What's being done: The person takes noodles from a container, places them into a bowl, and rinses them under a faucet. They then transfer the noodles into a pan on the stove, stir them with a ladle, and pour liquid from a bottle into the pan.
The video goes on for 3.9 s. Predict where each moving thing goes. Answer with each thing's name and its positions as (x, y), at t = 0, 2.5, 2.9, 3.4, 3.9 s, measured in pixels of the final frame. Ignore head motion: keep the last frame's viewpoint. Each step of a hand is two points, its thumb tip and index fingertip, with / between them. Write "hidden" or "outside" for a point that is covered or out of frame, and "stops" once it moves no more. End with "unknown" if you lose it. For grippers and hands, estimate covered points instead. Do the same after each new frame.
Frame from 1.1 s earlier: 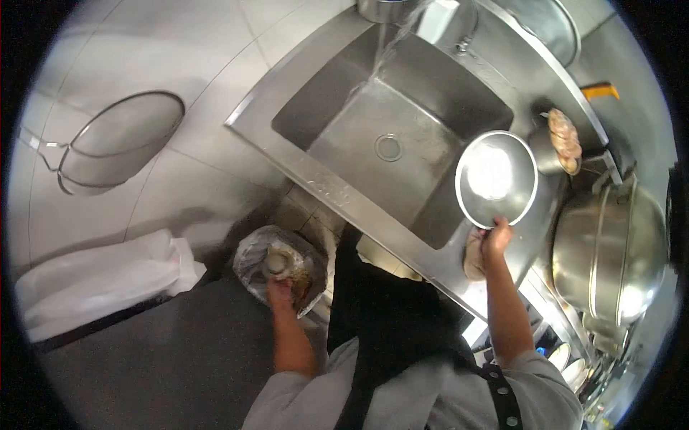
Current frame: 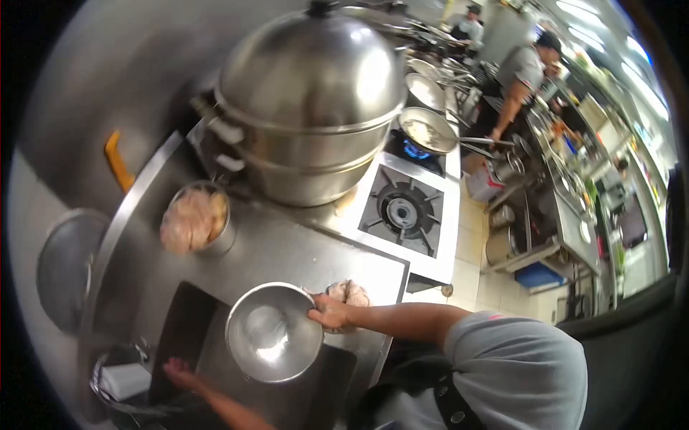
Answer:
stainless steel bowl: (274, 332) (528, 298) (549, 307) (559, 309) (576, 290)
left hand: (172, 361)/(174, 357) (549, 239)/(543, 240) (554, 256)/(547, 256) (546, 249)/(537, 248) (558, 239)/(551, 234)
right hand: (310, 311)/(303, 302) (527, 311)/(524, 311) (549, 316)/(546, 317) (559, 314)/(555, 317) (574, 298)/(571, 298)

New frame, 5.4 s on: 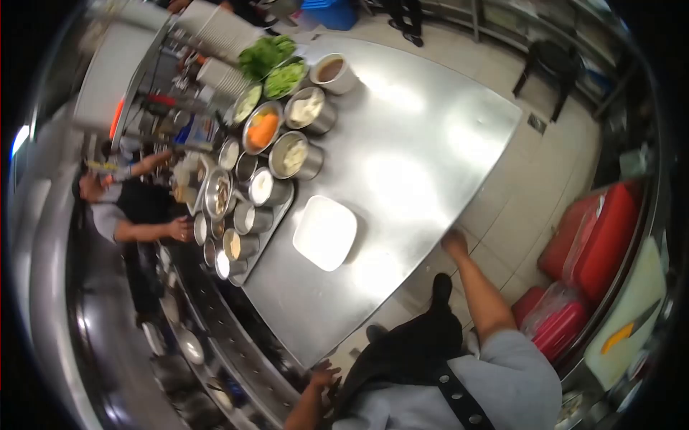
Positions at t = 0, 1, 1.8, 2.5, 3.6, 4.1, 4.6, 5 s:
left hand: (341, 370)/(336, 360) (290, 391)/(292, 390) (252, 403)/(257, 399) (226, 395)/(230, 396) (230, 402)/(236, 402) (237, 405)/(238, 406) (239, 408)/(240, 410) (240, 411)/(240, 412)
right hand: (438, 235)/(445, 233) (338, 350)/(344, 343) (200, 386)/(211, 393) (211, 392)/(211, 389) (215, 406)/(214, 404) (223, 404)/(224, 401) (216, 406)/(216, 405) (218, 400)/(218, 398)

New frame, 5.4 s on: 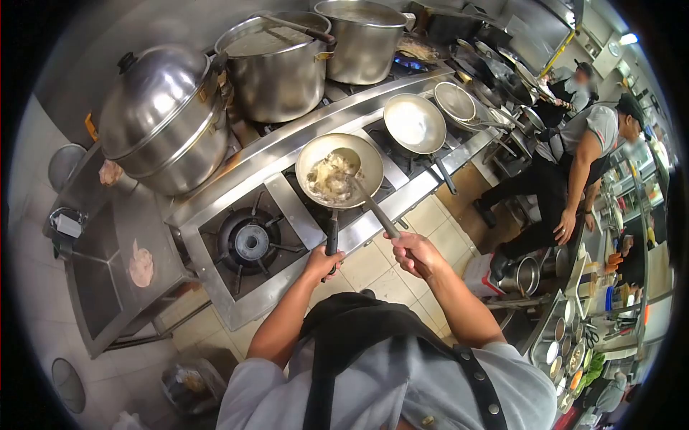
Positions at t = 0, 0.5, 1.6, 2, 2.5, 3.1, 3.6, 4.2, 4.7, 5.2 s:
long metal ladle with wooden handle: (375, 206) (375, 217) (362, 214) (376, 200) (375, 210) (379, 219) (373, 233) (346, 232) (381, 230) (352, 225)
squeeze bottle of light brown liquid: hidden hidden hidden hidden hidden hidden (604, 299) (592, 287) (614, 271) (500, 192)
left hand: (343, 252)/(339, 254) (332, 264)/(331, 266) (332, 264)/(331, 265) (346, 257)/(339, 262) (361, 256)/(356, 263) (361, 260)/(355, 263) (365, 255)/(369, 260) (348, 245)/(351, 250) (375, 263)/(387, 271) (348, 271)/(347, 280)
right hand: (395, 238)/(388, 236) (396, 257)/(395, 258) (397, 248)/(388, 244) (394, 245)/(399, 241) (395, 238)/(387, 236) (394, 252)/(391, 239) (455, 271)/(457, 253) (591, 280)/(595, 290) (615, 261)/(625, 266) (477, 195)/(480, 173)

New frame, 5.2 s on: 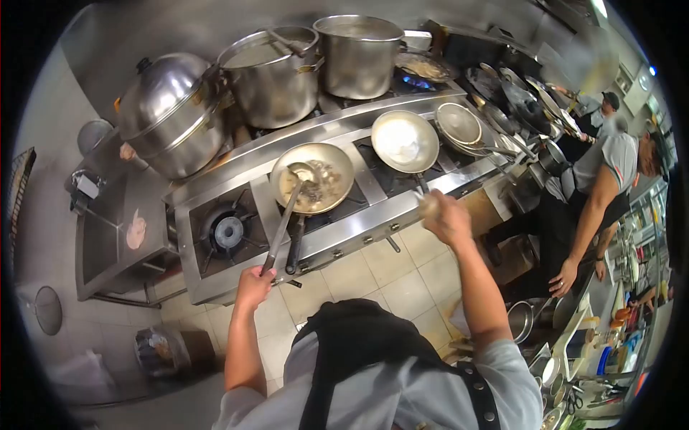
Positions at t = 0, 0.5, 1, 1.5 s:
long metal ladle with wooden handle: (283, 224) (270, 221) (296, 223) (343, 226)
squeeze bottle of light brown liquid: (435, 209) (357, 165) (338, 188) (581, 261)
left hand: (274, 267)/(272, 275) (261, 260)/(269, 269) (303, 268)/(303, 275) (347, 269)/(357, 278)
right hand: (430, 215)/(435, 190) (350, 164)/(353, 158) (340, 200)/(349, 180) (546, 253)/(565, 238)

